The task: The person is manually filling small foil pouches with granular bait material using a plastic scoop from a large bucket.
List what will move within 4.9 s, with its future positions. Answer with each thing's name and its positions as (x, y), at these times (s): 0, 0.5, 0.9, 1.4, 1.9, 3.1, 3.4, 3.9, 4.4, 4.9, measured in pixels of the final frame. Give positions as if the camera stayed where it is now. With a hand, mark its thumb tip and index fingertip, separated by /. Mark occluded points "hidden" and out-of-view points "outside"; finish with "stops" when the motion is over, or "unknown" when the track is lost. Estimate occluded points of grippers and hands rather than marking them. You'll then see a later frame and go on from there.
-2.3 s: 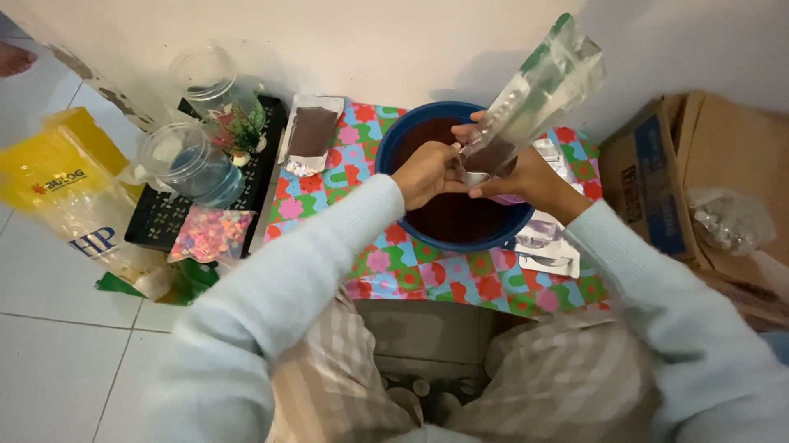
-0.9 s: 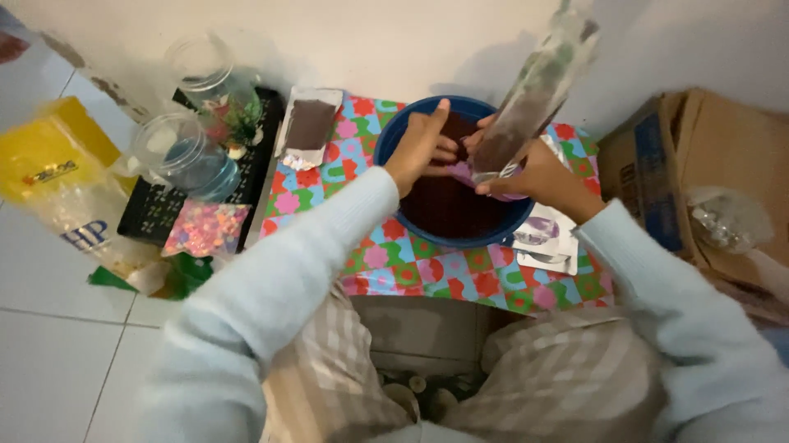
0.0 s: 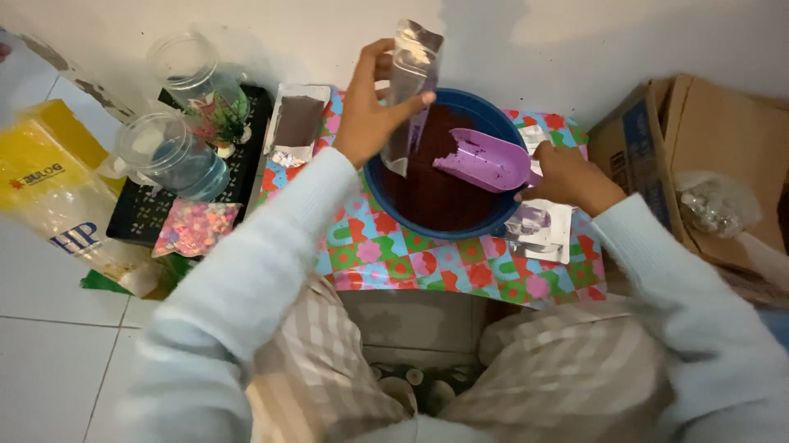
clear-fronted silver foil pouch: (411, 96) (407, 101) (408, 100) (410, 102) (416, 108) (423, 113) (424, 110) (424, 110) (417, 101) (408, 93)
pink-purple plastic scoop: (489, 161) (518, 147) (509, 155) (493, 154) (475, 156) (472, 157) (474, 153) (473, 154) (486, 136) (492, 145)
left hand: (432, 100)/(394, 41) (429, 106)/(389, 50) (427, 113)/(389, 56) (427, 118)/(396, 56) (428, 126)/(408, 56) (437, 132)/(417, 64) (436, 131)/(417, 60) (441, 124)/(419, 62) (429, 122)/(410, 58) (423, 108)/(397, 44)
right hand: (522, 201)/(540, 160) (571, 161)/(570, 133) (553, 168)/(558, 146) (535, 170)/(543, 151) (514, 179)/(515, 166) (513, 182)/(517, 169) (512, 178)/(516, 172) (507, 180)/(513, 171) (522, 145)/(539, 154) (538, 142)/(538, 165)

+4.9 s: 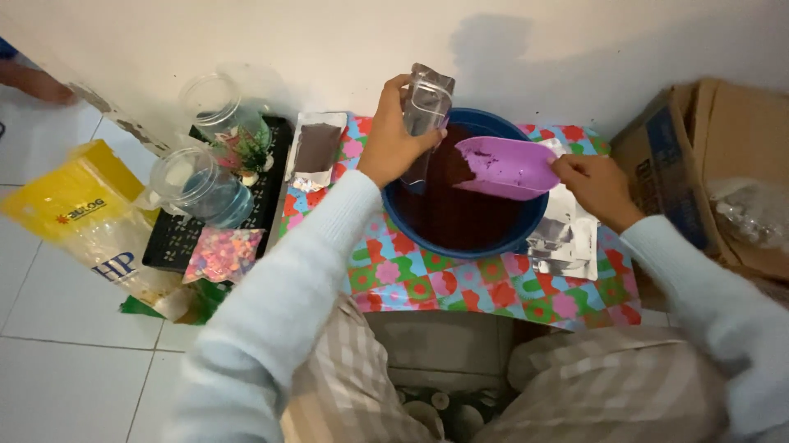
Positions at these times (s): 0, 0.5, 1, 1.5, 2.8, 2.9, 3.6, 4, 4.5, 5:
pink-purple plastic scoop: (509, 169) (508, 159) (518, 167) (492, 168) (504, 165) (507, 156) (500, 168) (499, 169) (508, 159) (502, 174)
right hand: (556, 160)/(558, 182) (558, 163)/(568, 193) (565, 160)/(579, 172) (524, 163)/(540, 175) (557, 163)/(555, 186) (558, 159)/(567, 189) (553, 164)/(556, 190) (550, 164)/(552, 184) (561, 160)/(570, 182) (552, 163)/(553, 179)

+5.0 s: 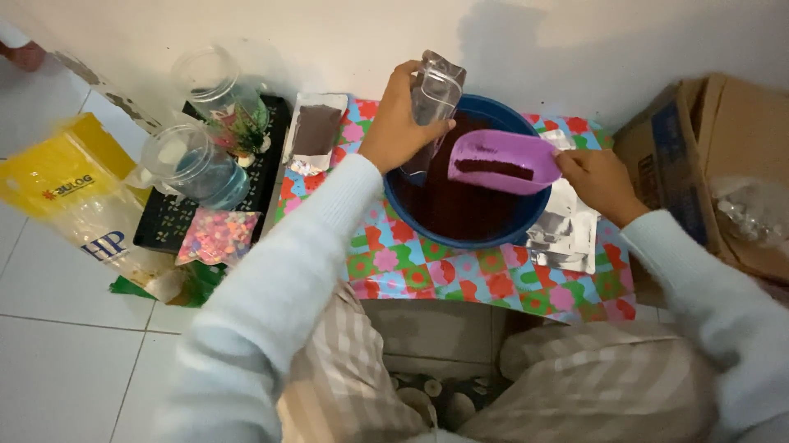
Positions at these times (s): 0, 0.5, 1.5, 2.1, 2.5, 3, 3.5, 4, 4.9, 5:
clear-fronted silver foil pouch: (433, 111) (432, 109) (432, 110) (432, 124) (440, 136) (448, 145) (448, 146) (443, 145) (436, 139) (436, 135)
pink-purple plastic scoop: (507, 162) (514, 145) (511, 154) (547, 111) (562, 93) (558, 99) (571, 98) (563, 94) (537, 86) (539, 101)
left hand: (448, 124)/(421, 62) (445, 124)/(423, 63) (445, 126)/(422, 63) (447, 137)/(421, 83) (454, 153)/(434, 99) (467, 165)/(448, 100) (461, 167)/(447, 106) (457, 164)/(443, 101) (451, 161)/(432, 96) (448, 161)/(431, 96)
right hand: (558, 152)/(558, 168) (571, 144)/(577, 172) (568, 146)/(576, 167) (581, 167)/(606, 129) (617, 133)/(633, 110) (626, 128)/(630, 95) (648, 124)/(648, 93) (635, 130)/(635, 106) (572, 135)/(596, 106) (567, 143)/(600, 100)

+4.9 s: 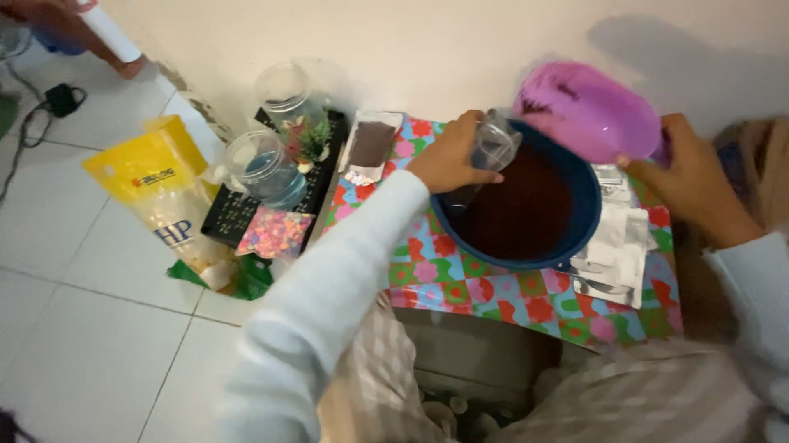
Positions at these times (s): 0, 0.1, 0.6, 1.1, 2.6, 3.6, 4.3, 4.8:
clear-fronted silver foil pouch: (483, 158) (483, 153) (485, 155) (481, 148) (484, 159) (498, 167) stops
pink-purple plastic scoop: (592, 114) (592, 129) (626, 126) (591, 164) (613, 143) (611, 144) (609, 144) (603, 149)
left hand: (496, 180)/(483, 115) (493, 179)/(483, 116) (493, 178)/(487, 112) (491, 167)/(477, 108) (492, 182)/(487, 118) (507, 190)/(504, 130) (506, 192)/(505, 132) (505, 193)/(507, 137)
right hand: (624, 165)/(652, 139) (619, 173)/(657, 133) (642, 170)/(699, 121) (610, 198)/(662, 168) (632, 191)/(685, 140) (620, 171)/(679, 116) (609, 165)/(679, 115) (606, 170)/(671, 121)

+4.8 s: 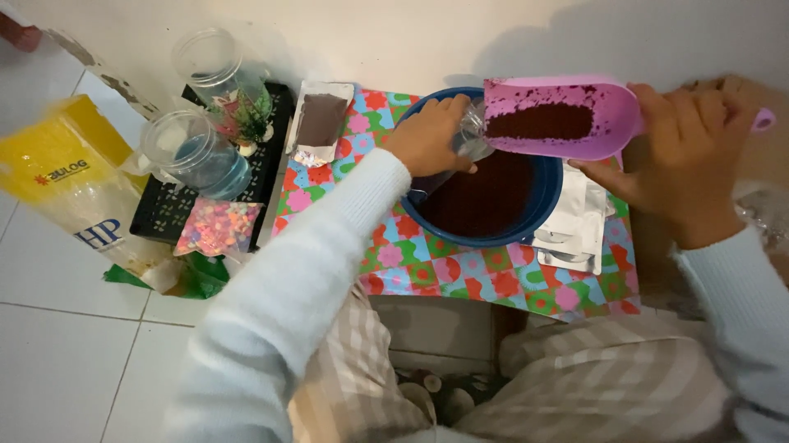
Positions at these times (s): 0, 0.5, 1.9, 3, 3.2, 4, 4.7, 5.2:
pink-purple plastic scoop: (567, 117) (567, 116) (591, 93) (569, 109) (563, 113) (554, 121) (557, 113) (548, 119)
right hand: (571, 140)/(634, 84) (572, 137)/(632, 79) (586, 120)/(671, 65) (571, 134)/(639, 73) (577, 131)/(628, 80) (570, 146)/(614, 88) (577, 140)/(618, 80) (570, 140)/(605, 91)

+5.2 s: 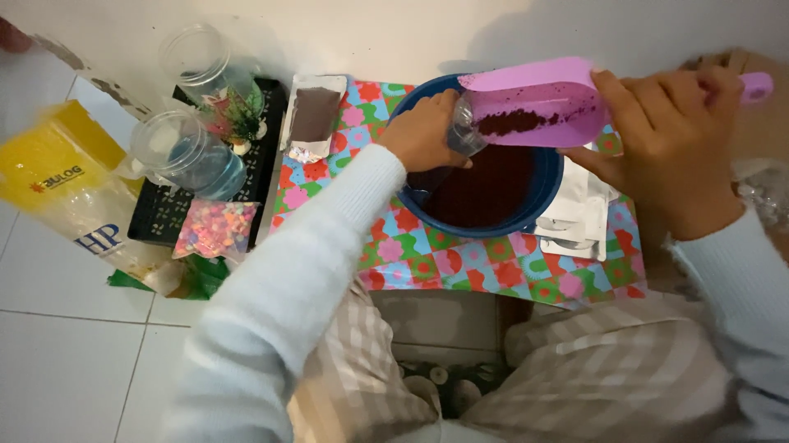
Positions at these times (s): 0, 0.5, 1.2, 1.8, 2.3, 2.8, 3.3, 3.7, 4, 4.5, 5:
pink-purple plastic scoop: (542, 103) (544, 98) (551, 86) (526, 109) (524, 106) (522, 103) (514, 102) (505, 100) (505, 92) (501, 98) (495, 101)
left hand: (465, 166)/(458, 102) (465, 164)/(458, 99) (465, 163)/(452, 95) (465, 168)/(459, 94) (463, 165)/(459, 93) (463, 165)/(457, 91) (462, 159)/(457, 93) (460, 153)/(458, 89) stops
right hand: (566, 123)/(600, 71) (563, 124)/(600, 64) (572, 115)/(611, 53) (556, 126)/(576, 72) (546, 117)/(576, 72) (550, 115)/(572, 71) (553, 116)/(559, 87) (566, 112)/(544, 91) (572, 110)/(553, 93) (579, 114)/(556, 105) (574, 111)/(551, 106)

